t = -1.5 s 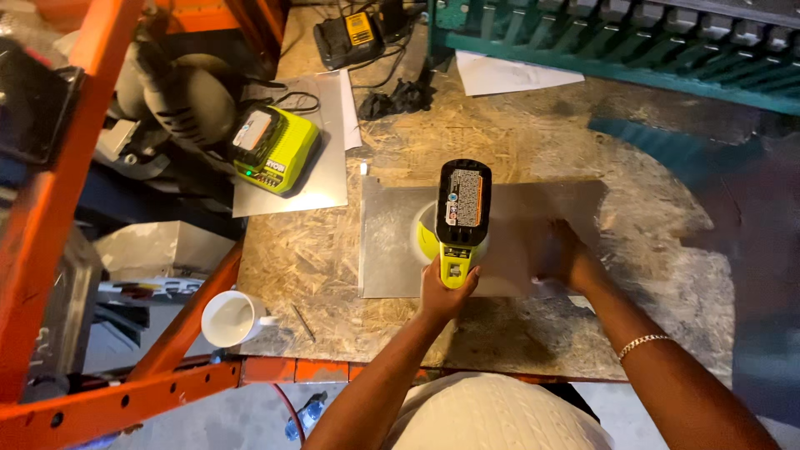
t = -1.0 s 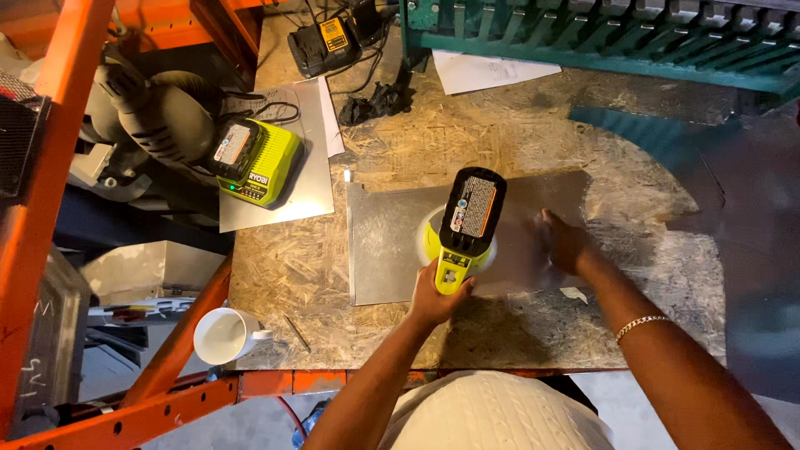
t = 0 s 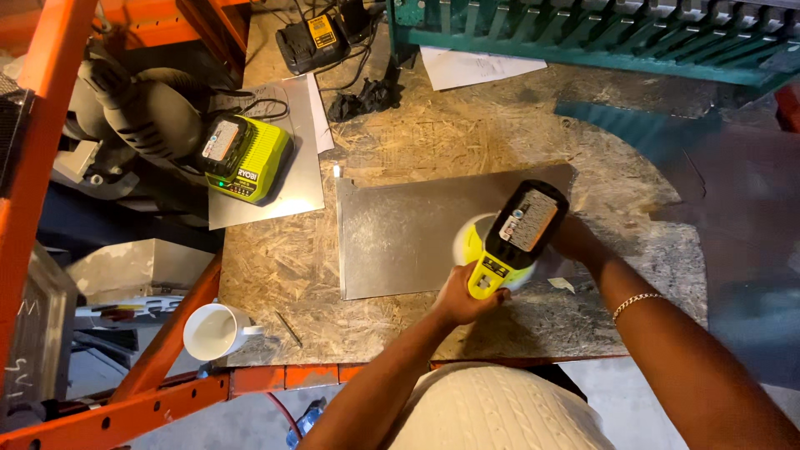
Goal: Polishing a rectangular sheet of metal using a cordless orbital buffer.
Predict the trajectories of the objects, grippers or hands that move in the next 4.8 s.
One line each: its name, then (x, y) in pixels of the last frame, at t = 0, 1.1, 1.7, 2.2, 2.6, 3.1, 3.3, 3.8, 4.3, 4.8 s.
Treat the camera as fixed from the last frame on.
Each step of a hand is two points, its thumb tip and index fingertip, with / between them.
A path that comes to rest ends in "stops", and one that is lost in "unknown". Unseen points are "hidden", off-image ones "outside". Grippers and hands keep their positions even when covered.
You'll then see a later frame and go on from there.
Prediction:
lime green cordless orbital buffer: (510, 240) (391, 209) (381, 242) (377, 249) (368, 259) (403, 243) (421, 236) (443, 226) (448, 230) (467, 238)
left hand: (512, 290)/(499, 283) (411, 252)/(398, 248) (397, 287)/(385, 284) (393, 294)/(383, 294) (387, 301)/(376, 300) (418, 290)/(406, 290) (435, 284)/(420, 284) (482, 282)/(452, 262) (369, 235)/(365, 239) (371, 235)/(367, 242)
right hand: (535, 227)/(538, 227) (550, 235)/(540, 201) (548, 230)/(539, 201) (551, 236)/(542, 204) (549, 236)/(540, 203) (547, 234)/(541, 203) (543, 236)/(544, 205) (515, 236)/(510, 236) (449, 257)/(460, 280) (473, 271)/(482, 286)

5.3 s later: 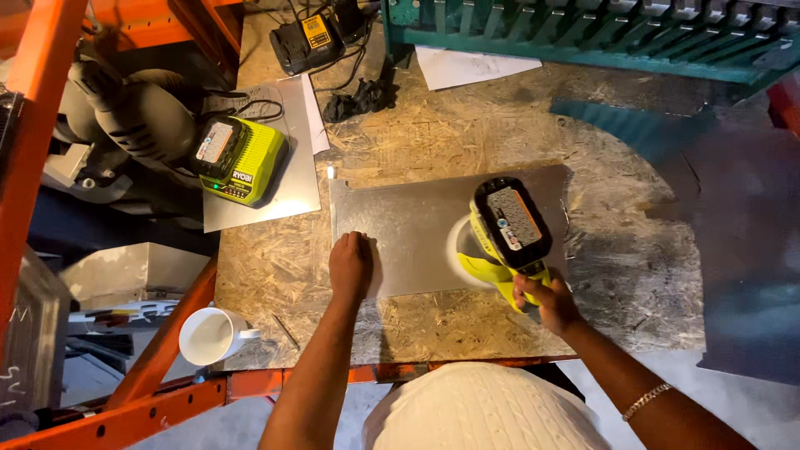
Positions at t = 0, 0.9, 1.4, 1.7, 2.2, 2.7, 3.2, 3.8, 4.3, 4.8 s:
lime green cordless orbital buffer: (502, 243) (539, 206) (480, 193) (437, 195) (395, 196) (382, 198) (473, 189) (545, 174) (516, 203) (463, 224)
left hand: (364, 238)/(361, 244) (366, 239)/(361, 248) (366, 239)/(361, 248) (365, 239)/(360, 248) (371, 249)/(360, 248) (367, 244)/(346, 226) (364, 239)/(357, 239) stops
right hand: (515, 278)/(518, 285) (548, 225)/(544, 247) (489, 216)/(491, 229) (445, 220)/(451, 233) (399, 218)/(413, 238) (390, 221)/(405, 237) (481, 213)/(484, 219) (551, 188)/(544, 215) (527, 225)/(523, 246) (477, 255)/(478, 264)

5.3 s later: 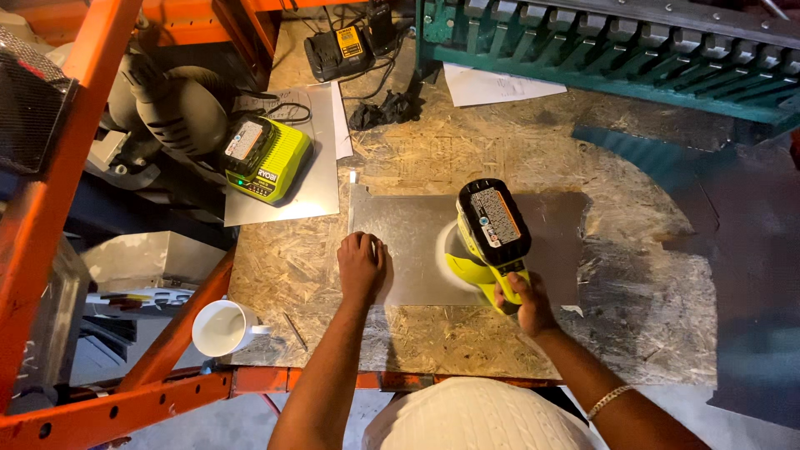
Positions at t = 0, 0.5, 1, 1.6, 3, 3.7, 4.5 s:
lime green cordless orbital buffer: (486, 243) (542, 235) (565, 241) (531, 251) (446, 268) (563, 257) (523, 225)
right hand: (507, 270)/(497, 294) (564, 260)/(548, 279) (586, 267)/(564, 291) (554, 278)/(537, 298) (470, 298)/(471, 300) (589, 285)/(567, 305) (543, 249)/(527, 271)

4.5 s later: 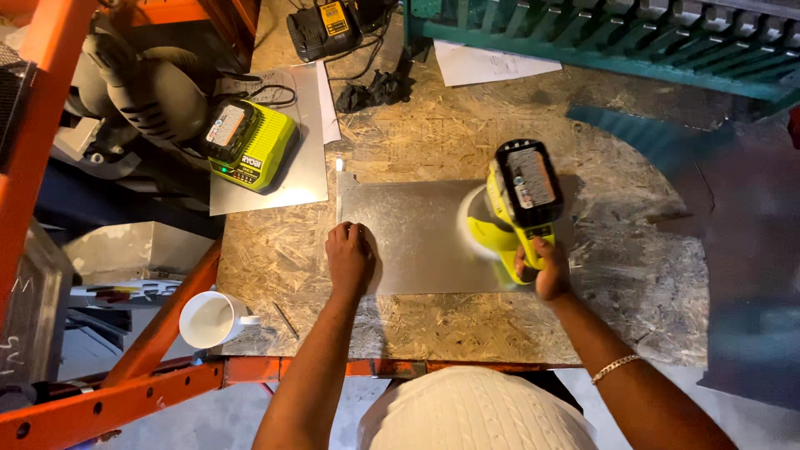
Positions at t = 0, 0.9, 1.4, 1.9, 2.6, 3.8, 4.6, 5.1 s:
lime green cordless orbital buffer: (516, 210) (435, 211) (463, 211) (594, 218) (697, 285) (731, 291) stops
rectangular metal sheet with jagged end: (455, 236) (455, 236) (455, 236) (455, 236) (455, 236) (463, 245) (483, 183) (481, 215)
left hand: (363, 243)/(362, 232) (362, 244)/(361, 231) (364, 243)/(362, 231) (365, 243)/(361, 232) (364, 245)/(363, 235) (345, 221)/(334, 214) (325, 193)/(323, 192) (379, 251)/(345, 238)
right hand: (535, 235)/(519, 257) (466, 248)/(456, 258) (494, 243)/(481, 257) (611, 252)/(615, 255) (705, 328)/(677, 333) (575, 203)/(581, 212) (634, 167)/(634, 173) (611, 200)/(608, 202)

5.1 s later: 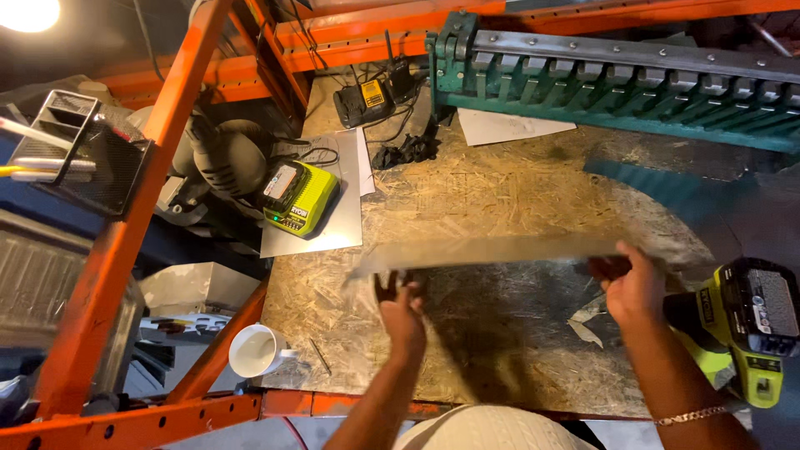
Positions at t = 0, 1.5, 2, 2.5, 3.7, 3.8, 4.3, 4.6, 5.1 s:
lime green cordless orbital buffer: (734, 323) (734, 323) (709, 319) (718, 325) (697, 280) (643, 288) (566, 279) stops
rectangular metal sheet with jagged end: (500, 254) (471, 268) stops
left hand: (405, 285)/(375, 273) (418, 305)/(399, 277) (423, 295)/(392, 269) (423, 297)/(391, 272) (537, 294)/(502, 262) (585, 301)/(550, 261) (573, 285)/(527, 255) (566, 282)/(532, 265) (558, 277)/(521, 266)
right hand: (625, 241)/(623, 242) (678, 381)/(698, 386) (785, 285)/(766, 269) outside/(796, 345) (709, 272)/(678, 287) (654, 266)/(624, 282) (564, 255)/(549, 279) (555, 250)/(543, 275) (555, 250)/(543, 273)

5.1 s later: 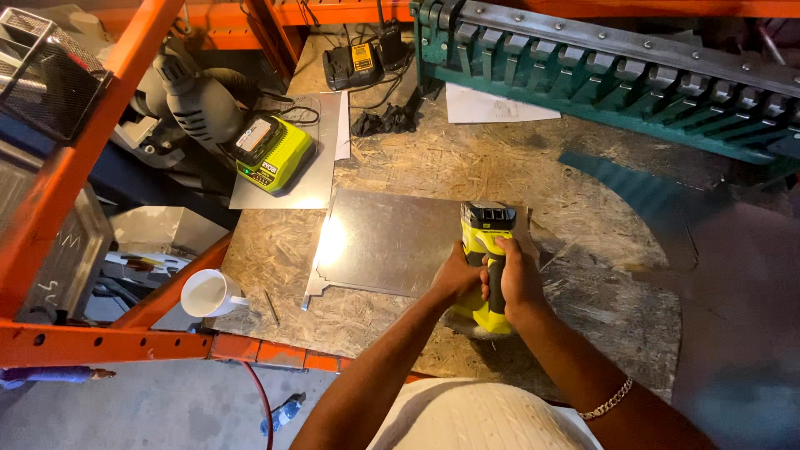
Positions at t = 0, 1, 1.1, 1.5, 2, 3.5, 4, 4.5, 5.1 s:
lime green cordless orbital buffer: (485, 266) (486, 261) (486, 261) (486, 261) (488, 252) (499, 234) (498, 226) (495, 226) (503, 217)
left hand: (500, 266)/(472, 252) (497, 261)/(473, 243) (502, 264)/(477, 243) (497, 263)/(473, 243) (494, 256)/(470, 228) (418, 263)/(421, 261) (386, 246)/(369, 222) stops
right hand: (496, 238)/(484, 260) (496, 237)/(482, 261) (496, 237)/(483, 261) (495, 239)/(481, 263) (500, 229)/(486, 253) (516, 226)/(502, 246) (486, 269)/(498, 274) (476, 267)/(494, 270) (486, 258)/(497, 263)

